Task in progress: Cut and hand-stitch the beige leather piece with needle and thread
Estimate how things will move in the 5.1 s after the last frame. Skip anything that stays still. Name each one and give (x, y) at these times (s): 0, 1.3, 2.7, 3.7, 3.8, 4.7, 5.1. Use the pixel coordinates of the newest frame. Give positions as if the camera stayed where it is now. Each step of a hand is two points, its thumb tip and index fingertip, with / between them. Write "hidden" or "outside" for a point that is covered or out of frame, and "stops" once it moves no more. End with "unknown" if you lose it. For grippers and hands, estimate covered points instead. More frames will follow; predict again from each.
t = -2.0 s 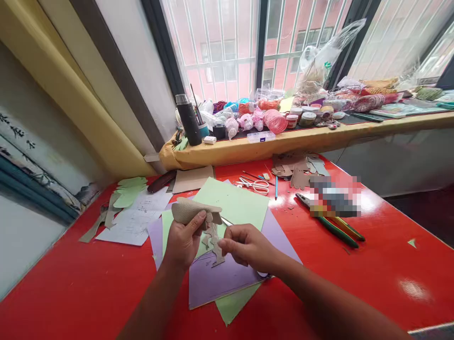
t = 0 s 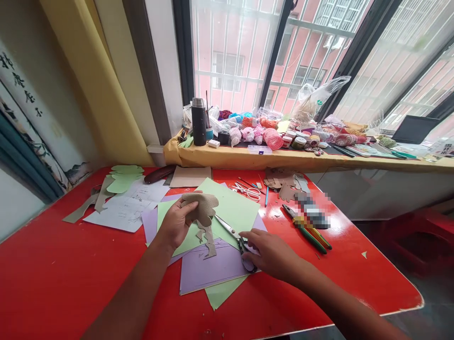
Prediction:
large metal scissors with dark handles: (237, 237) (239, 243) (237, 223) (240, 219) (240, 220) (234, 221) (234, 228)
right hand: (247, 254)/(238, 236) (244, 250)/(237, 236) (253, 229)/(235, 220) (257, 225)/(236, 219) (257, 226)/(237, 220) (251, 228)/(232, 223) (248, 233)/(231, 227)

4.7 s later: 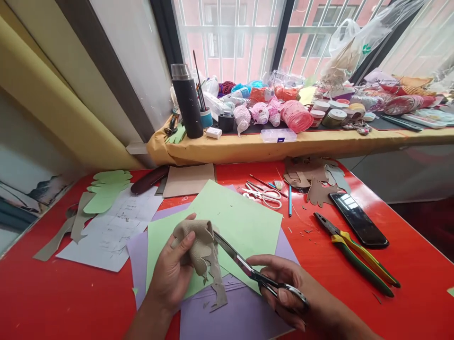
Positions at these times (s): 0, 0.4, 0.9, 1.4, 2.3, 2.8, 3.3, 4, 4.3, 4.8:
beige scalloped leather piece: (199, 242) (193, 243) (194, 241) (197, 243) (196, 239) (218, 267) (235, 273) (243, 255) (239, 252) (191, 244)
large metal scissors with dark handles: (251, 271) (253, 289) (276, 262) (258, 282) (248, 276) (248, 262) (260, 276) (273, 278) (269, 277) (249, 264)
left hand: (196, 231)/(192, 217) (190, 232)/(187, 217) (190, 235)/(186, 219) (193, 234)/(192, 228) (193, 237)/(187, 224) (212, 267)/(208, 235) (236, 270)/(227, 235) (241, 265)/(243, 255) (246, 272)/(247, 265) (186, 237)/(189, 234)
right hand: (282, 300)/(248, 266) (280, 316)/(246, 275) (303, 289)/(266, 252) (275, 309)/(251, 265) (266, 292)/(240, 255) (264, 276)/(244, 262) (257, 277)/(259, 280) (266, 266)/(268, 264) (262, 270)/(263, 270) (254, 290)/(245, 249)

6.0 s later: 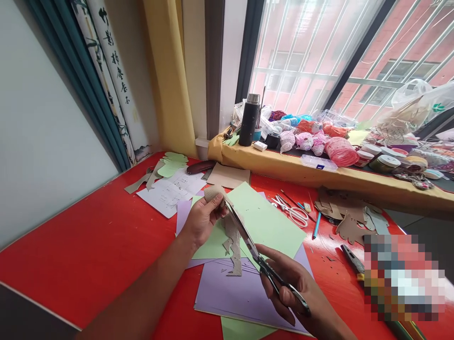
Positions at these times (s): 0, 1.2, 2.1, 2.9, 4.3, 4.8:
beige scalloped leather piece: (216, 196) (213, 198) (219, 199) (226, 198) (218, 199) (224, 199)
large metal scissors with dark handles: (258, 258) (260, 258) (262, 256) (258, 261) (257, 250) (258, 243)
left hand: (225, 194)/(224, 198) (226, 194)/(224, 205) (226, 197)/(229, 205) (223, 194)/(229, 194) (230, 197)/(231, 206) (235, 201)/(236, 207)
right hand: (284, 291)/(253, 247) (283, 292)/(255, 248) (286, 290)/(258, 248) (280, 294)/(252, 254) (253, 289)/(255, 245) (259, 273)/(258, 238)

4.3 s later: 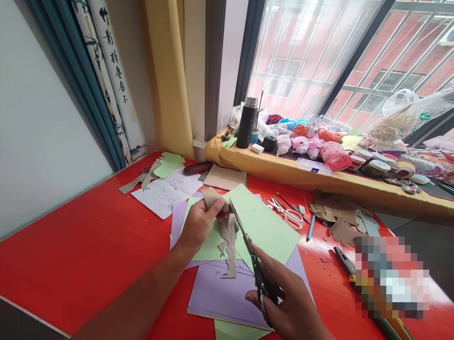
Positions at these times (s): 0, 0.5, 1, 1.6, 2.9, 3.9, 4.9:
beige scalloped leather piece: (214, 200) (220, 201) (220, 201) (222, 204) (224, 206) (243, 215) (257, 268)
large metal scissors with dark handles: (252, 251) (254, 244) (254, 243) (254, 242) (256, 243) (261, 261) (302, 301)
left hand: (226, 198)/(227, 207) (231, 202)/(231, 209) (231, 202)/(231, 209) (231, 204)/(230, 208) (233, 205)/(230, 209) (229, 206)/(234, 209) (252, 243)/(252, 243)
right hand: (248, 290)/(250, 246) (253, 275)/(253, 240) (255, 273)/(253, 242) (254, 274)/(252, 241) (256, 273)/(251, 242) (261, 287)/(253, 251) (278, 254)/(262, 254)

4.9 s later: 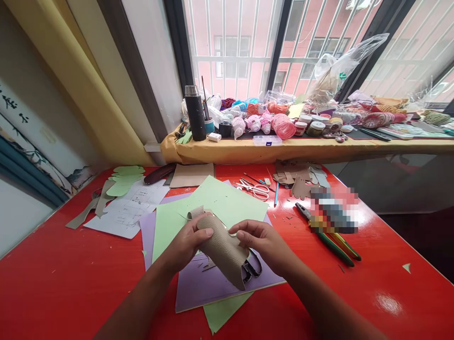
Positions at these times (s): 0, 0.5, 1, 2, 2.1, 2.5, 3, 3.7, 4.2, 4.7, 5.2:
beige scalloped leather piece: (224, 248) (229, 233) (233, 237) (238, 231) (239, 231) (240, 231) (242, 230) (216, 220) (230, 277) (229, 245) (224, 243)
left hand: (214, 230)/(218, 229) (226, 225)/(228, 214) (229, 229)/(231, 217) (226, 223)/(228, 225) (226, 223)/(228, 228) (224, 218)/(231, 226) (228, 224)/(234, 230) (205, 210)/(201, 216) (230, 249)/(215, 256) (218, 220)/(223, 219) (216, 214)/(220, 214)
right hand: (238, 231)/(230, 235) (243, 221)/(238, 212) (243, 220)/(242, 223) (256, 208)/(250, 218) (255, 208)/(250, 218) (257, 207)/(252, 217) (258, 205)/(251, 214) (242, 220)/(242, 232) (227, 252)/(222, 241) (236, 229)/(238, 233) (229, 239)/(225, 240)

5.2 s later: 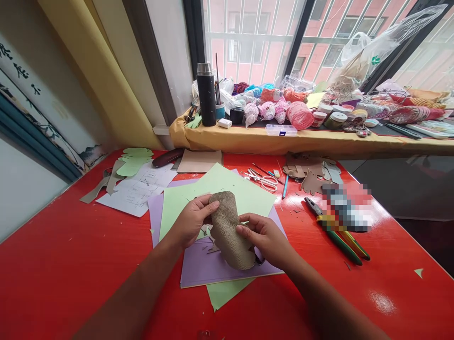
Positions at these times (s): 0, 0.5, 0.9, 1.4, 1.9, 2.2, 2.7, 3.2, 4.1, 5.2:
beige scalloped leather piece: (230, 230) (229, 230) (225, 219) (230, 219) (228, 214) (227, 213) (225, 212) (224, 211) (223, 210) (263, 204)
left hand: (224, 201)/(227, 201) (224, 201)/(227, 202) (215, 194)/(218, 191) (228, 205)/(232, 200) (225, 201)/(228, 195) (223, 201)/(226, 194) (221, 198)/(224, 191) (220, 197)/(223, 190) (214, 193)/(220, 189) (212, 201)/(208, 188)
right hand: (236, 226)/(231, 226) (236, 227)/(233, 227) (237, 224)/(233, 228) (243, 216)/(241, 221) (247, 209)/(243, 216) (247, 210)/(243, 215) (247, 211)/(245, 218) (247, 210)/(244, 216) (243, 215)/(241, 217) (269, 195)/(266, 201)

